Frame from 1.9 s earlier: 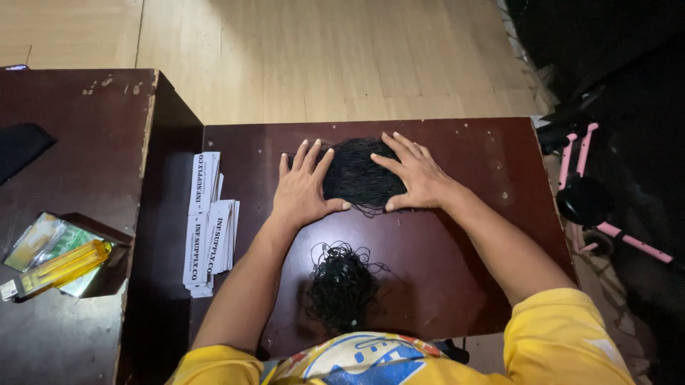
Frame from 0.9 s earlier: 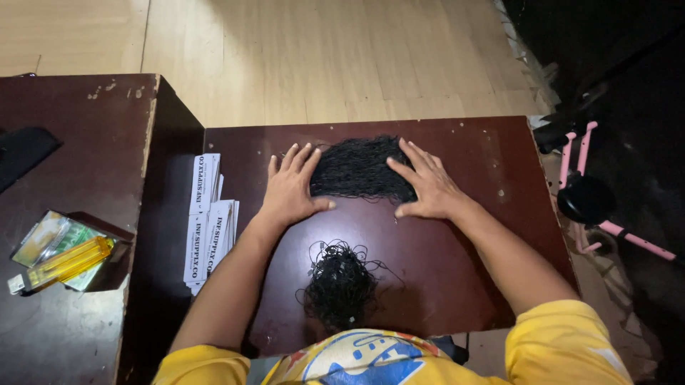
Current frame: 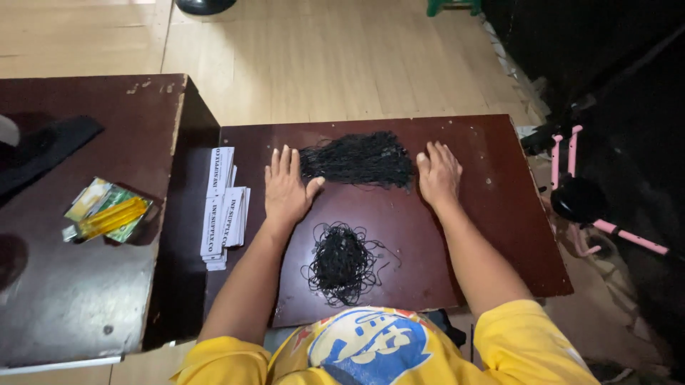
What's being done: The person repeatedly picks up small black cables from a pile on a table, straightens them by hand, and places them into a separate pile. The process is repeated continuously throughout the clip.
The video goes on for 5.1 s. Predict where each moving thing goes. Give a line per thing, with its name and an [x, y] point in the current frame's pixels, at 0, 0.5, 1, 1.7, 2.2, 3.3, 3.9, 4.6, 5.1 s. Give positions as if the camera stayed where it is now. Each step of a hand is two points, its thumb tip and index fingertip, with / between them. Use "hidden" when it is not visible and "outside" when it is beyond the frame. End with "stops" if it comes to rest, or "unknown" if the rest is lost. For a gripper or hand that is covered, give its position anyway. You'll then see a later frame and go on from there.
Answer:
thin black cable: hidden hidden hidden hidden hidden [356, 207] [371, 179] [366, 183] [363, 200]
tangled bunch of black cables: [342, 262] [342, 262] [344, 238] [348, 242] [360, 251] [347, 240] stops
left hand: [323, 179]/[295, 153] [318, 193]/[309, 169] [338, 245]/[336, 218] [356, 205]/[342, 205] [376, 232]/[376, 224] [375, 224]/[375, 185] [346, 192]/[351, 194] [346, 193]/[344, 199] [361, 216]/[363, 204]
right hand: [420, 157]/[428, 145] [410, 194]/[419, 171] [375, 239]/[371, 225] [380, 233]/[386, 232] [393, 225]/[385, 222] [360, 206]/[357, 208] [399, 167]/[396, 164] [389, 175]/[387, 170] [367, 194]/[366, 193]

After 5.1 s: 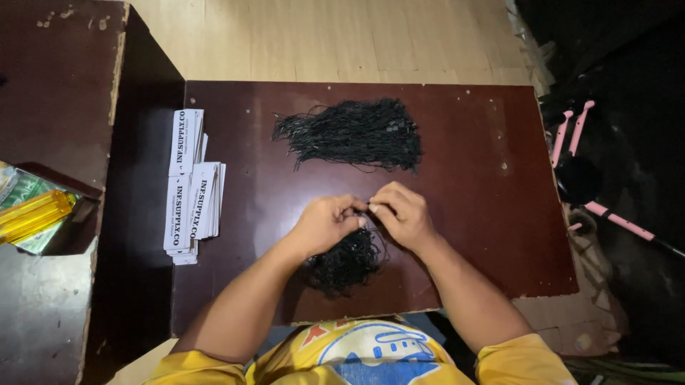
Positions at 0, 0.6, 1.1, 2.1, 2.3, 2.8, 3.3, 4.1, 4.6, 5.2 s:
thin black cable: [366, 207] [364, 198] [346, 184] [363, 173] [361, 172] [359, 171] stops
left hand: [361, 225]/[364, 210] [355, 209]/[353, 206] [314, 166]/[315, 173] [309, 173]/[305, 173] [309, 172]/[303, 172] [312, 171]/[302, 174] [310, 167]/[304, 169] [310, 168]/[306, 165] [352, 208]/[346, 198] [334, 206]/[338, 204]
right hand: [372, 202]/[371, 202] [378, 193]/[379, 192] [378, 193]/[378, 193] [422, 165]/[424, 162] [417, 166]/[418, 165] [408, 172]/[409, 171] [409, 169]/[411, 169] [411, 170]/[412, 168] [393, 185]/[387, 184] [369, 204]/[364, 197]

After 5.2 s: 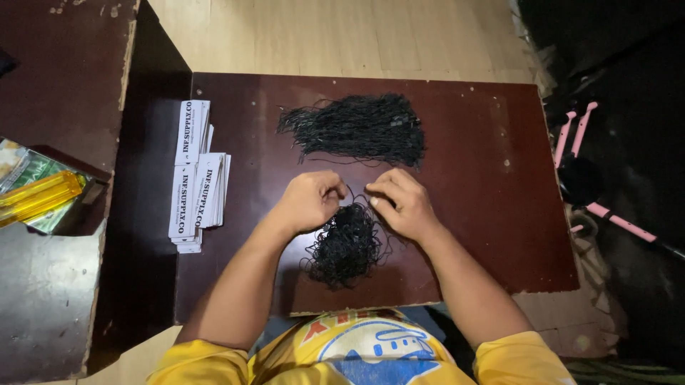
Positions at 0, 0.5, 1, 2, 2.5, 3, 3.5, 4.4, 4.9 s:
left hand: [337, 198]/[341, 196] [338, 215]/[340, 209] [342, 201]/[342, 196] [354, 204]/[353, 191] [357, 205]/[358, 190] [360, 213]/[363, 198] [362, 216]/[364, 188] [364, 212]/[361, 208] [355, 204]/[363, 195]
right hand: [372, 196]/[367, 189] [375, 192]/[367, 185] [375, 192]/[368, 186] [367, 204]/[361, 198] [363, 205]/[360, 200] [361, 207]/[367, 204] [366, 202]/[363, 198] [372, 195]/[370, 197] [376, 190]/[371, 191]

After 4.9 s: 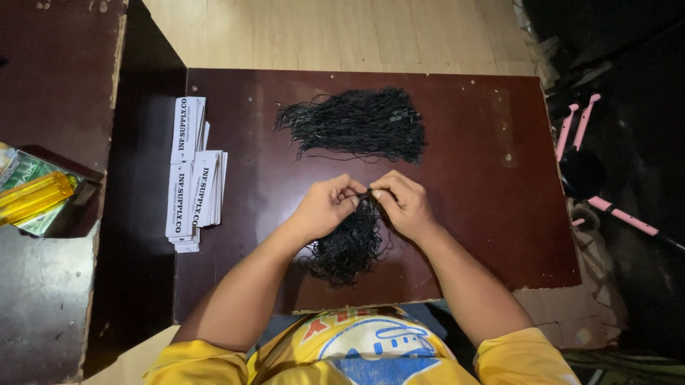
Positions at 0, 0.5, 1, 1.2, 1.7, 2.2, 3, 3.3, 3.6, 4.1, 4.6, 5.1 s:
thin black cable: [365, 195] [369, 194] [365, 196] [367, 195] [365, 194] [362, 185] [368, 185] [370, 185] [357, 190] [368, 178] [358, 158] [364, 158]
left hand: [355, 202]/[363, 193] [364, 212]/[362, 208] [357, 204]/[359, 200] [351, 207]/[357, 203] [357, 205]/[354, 203] [355, 194]/[355, 191] [353, 195]/[363, 189] [359, 192]/[363, 202] [356, 190]/[345, 151] [349, 185]/[350, 188] [311, 152]/[311, 153] [314, 157]/[308, 157]
right hand: [376, 187]/[371, 188] [381, 184]/[374, 183] [374, 189]/[373, 190] [380, 182]/[377, 184] [379, 185]/[379, 185] [381, 182]/[375, 179] [386, 180]/[381, 174] [385, 180]/[381, 175] [379, 189]/[370, 189] [389, 176]/[391, 174] [406, 166]/[408, 164] [416, 159]/[417, 158]

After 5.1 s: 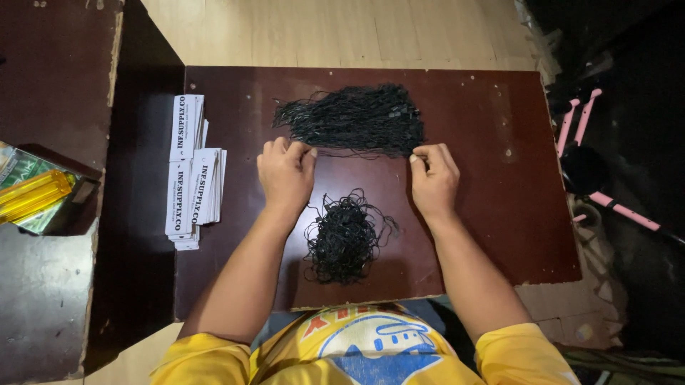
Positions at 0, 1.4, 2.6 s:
left hand: [313, 155]/[307, 154] [359, 226]/[353, 200] [361, 195]/[363, 174]
right hand: [416, 156]/[416, 154] [367, 220]/[373, 213] [364, 205]/[373, 203]

